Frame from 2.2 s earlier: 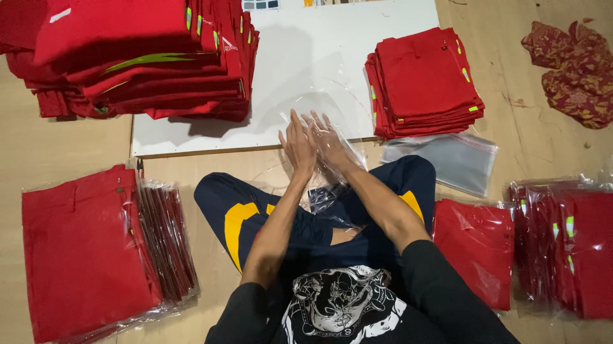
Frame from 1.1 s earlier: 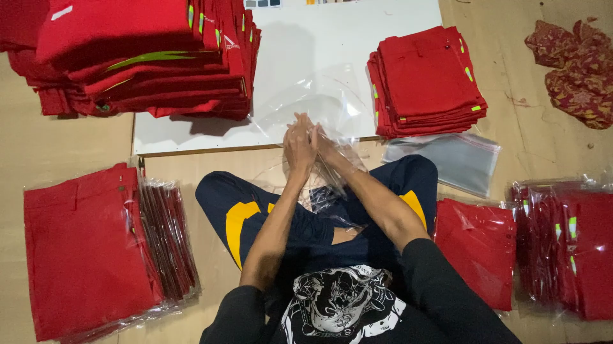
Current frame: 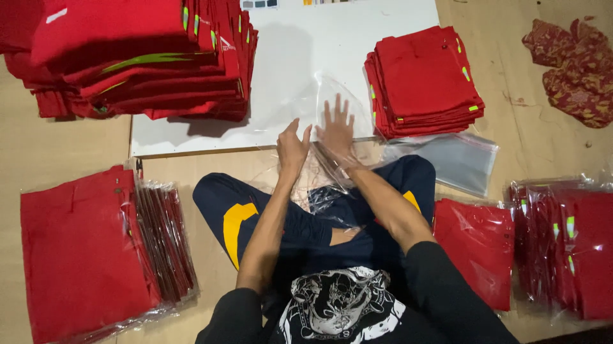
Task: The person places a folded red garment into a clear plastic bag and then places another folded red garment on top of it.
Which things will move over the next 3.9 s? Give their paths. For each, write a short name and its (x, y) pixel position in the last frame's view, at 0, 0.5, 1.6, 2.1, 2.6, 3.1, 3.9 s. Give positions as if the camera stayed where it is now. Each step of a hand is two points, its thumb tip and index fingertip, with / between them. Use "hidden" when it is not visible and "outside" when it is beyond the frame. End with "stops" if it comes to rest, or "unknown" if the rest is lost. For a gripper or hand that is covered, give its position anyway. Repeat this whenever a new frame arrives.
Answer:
clear plastic bag: (316, 129) (314, 110) (319, 122) (308, 129) (303, 111) (315, 110) (313, 94)
left hand: (308, 125)/(297, 118) (320, 117)/(305, 109) (270, 115)/(275, 116) (260, 99)/(257, 110) (274, 113)/(256, 111) (302, 123)/(270, 101) (314, 159)/(311, 123)
right hand: (316, 129)/(324, 102) (300, 133)/(301, 110) (296, 155)/(291, 128) (304, 143)/(299, 114) (303, 113)/(301, 100) (307, 135)/(316, 118) (373, 128)/(372, 130)

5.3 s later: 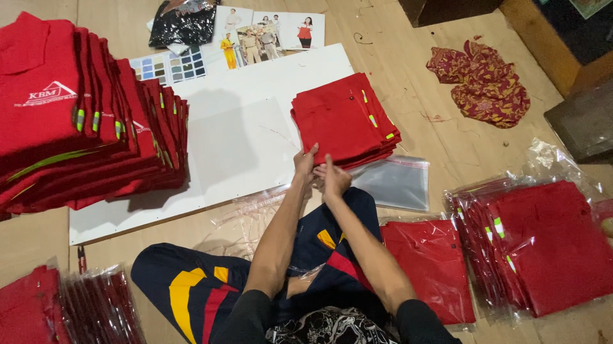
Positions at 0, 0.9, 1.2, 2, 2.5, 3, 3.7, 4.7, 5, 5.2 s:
clear plastic bag: (244, 153) (244, 153) (244, 153) (244, 153) (244, 153) (233, 144) (238, 140) (243, 136) stops
folded red garment: (342, 117) (326, 137) (316, 145) (299, 162) (279, 165) (295, 159) (292, 149) (283, 156) stops
left hand: (320, 142)/(315, 144) (316, 152)/(307, 151) (302, 154)/(292, 148) (280, 172)/(270, 156) (279, 168)/(256, 146) (271, 183)/(268, 164) (258, 171)/(262, 162) (253, 145)/(252, 137) stops
right hand: (331, 151)/(326, 164) (336, 167)/(338, 174) (363, 159)/(357, 162) (350, 153)/(337, 158) (285, 168)/(285, 137) (298, 159)/(300, 146) (296, 157)/(298, 140) (297, 178)/(287, 163) stops

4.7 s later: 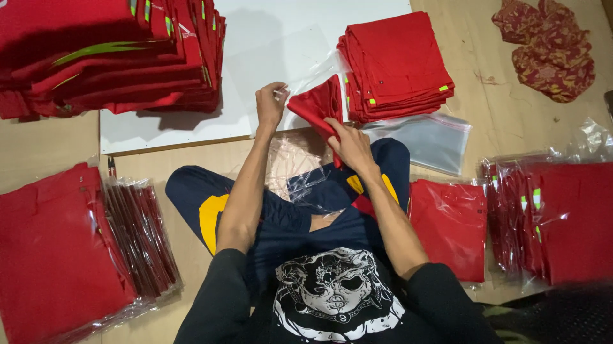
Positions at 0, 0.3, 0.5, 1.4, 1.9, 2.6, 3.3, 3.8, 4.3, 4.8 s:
folded red garment: (322, 111) (320, 113) (321, 112) (324, 108) (322, 109) (322, 108) (309, 100) (300, 98) (304, 103) (301, 111)
left hand: (286, 93)/(287, 85) (288, 90)/(291, 83) (288, 91)/(291, 84) (299, 93)/(301, 84) (298, 89)/(299, 83) (303, 90)/(305, 84) (318, 98)/(319, 89) (320, 113)/(320, 111) (255, 121)/(262, 119) (259, 122)/(283, 124)
right hand: (332, 137)/(323, 119) (330, 137)/(324, 123) (333, 137)/(326, 121) (327, 132)/(324, 114) (327, 132)/(324, 117) (323, 130)/(321, 116) (316, 124)/(314, 116) (312, 124)/(311, 121) (305, 117)/(303, 105) (302, 112)/(301, 106)

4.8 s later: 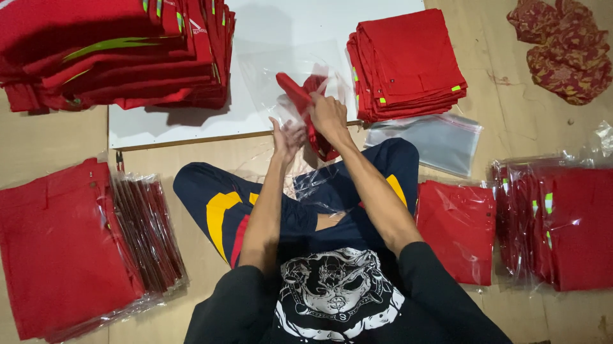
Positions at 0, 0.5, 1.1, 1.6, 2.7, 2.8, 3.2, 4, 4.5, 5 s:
clear plastic bag: (295, 88) (300, 96) (301, 86) (301, 88) (302, 102) (301, 98) (300, 98) (300, 92) stops
folded red garment: (310, 107) (307, 107) (309, 101) (311, 101) (312, 116) (311, 111) (309, 110) (304, 87) stops
left hand: (268, 117)/(291, 120) (300, 125)/(316, 128) (301, 107)/(305, 87) (316, 129)/(326, 115) (286, 136)/(273, 131) (287, 133)/(270, 126) (279, 130)/(276, 131) (273, 133)/(278, 131) (269, 135)/(271, 144) (280, 142)/(272, 138)
right hand: (311, 108)/(310, 102) (307, 109)/(306, 100) (309, 108)/(311, 100) (316, 110)/(322, 92) (328, 138)/(331, 149) (328, 137)/(328, 148) (323, 129)/(326, 138) (311, 105)/(318, 103) (318, 119)/(321, 118) (316, 113)/(317, 119)

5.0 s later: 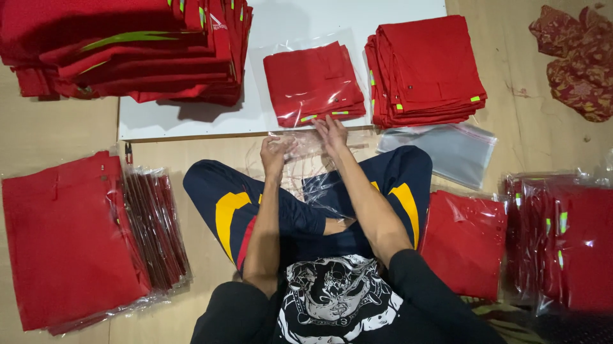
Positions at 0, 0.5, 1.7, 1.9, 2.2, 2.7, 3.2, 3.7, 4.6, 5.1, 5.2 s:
clear plastic bag: (311, 91) (311, 86) (315, 92) (315, 98) (316, 100) (317, 65) (304, 90) (309, 88) (319, 81) stops
folded red garment: (313, 83) (313, 75) (314, 80) (314, 90) (315, 93) (319, 48) (305, 76) (309, 72) (320, 62) stops
left hand: (289, 141)/(282, 136) (288, 144)/(281, 136) (318, 126)/(315, 117) (318, 121)/(314, 123) (314, 119)/(316, 111) (306, 94)/(307, 76) (321, 164)/(313, 142) (315, 147)/(319, 147) (280, 140)/(277, 136) stops
right hand: (327, 113)/(328, 119) (325, 108)/(328, 108) (329, 136)/(329, 138) (334, 136)/(336, 133) (337, 136)/(338, 137) (297, 113)/(306, 109) (304, 145)/(304, 136) (325, 114)/(324, 101) (294, 140)/(292, 134) (287, 143)/(285, 138) (287, 143)/(284, 139)

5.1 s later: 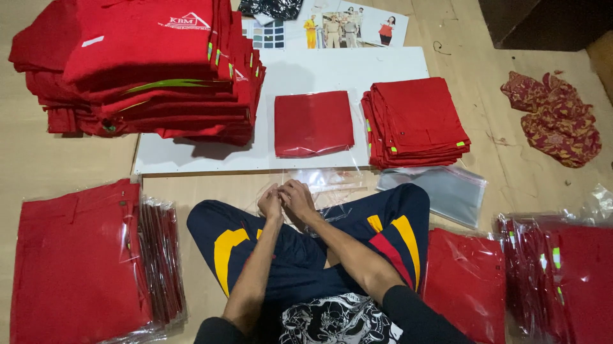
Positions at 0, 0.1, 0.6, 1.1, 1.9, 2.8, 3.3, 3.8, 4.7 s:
left hand: (277, 188)/(274, 184) (278, 188)/(274, 184) (280, 186)/(277, 183) (278, 182)/(275, 182) (276, 183)/(275, 185) (270, 185)/(270, 184) (270, 185)/(271, 185) (268, 187)/(268, 187) (265, 192)/(266, 193)
right hand: (282, 192)/(279, 188) (281, 192)/(279, 188) (282, 191)/(282, 189) (281, 191)/(280, 190) (279, 190)/(279, 189) (291, 194)/(292, 193) (352, 188)/(351, 180) (372, 179)/(371, 182) (407, 184)/(414, 183)

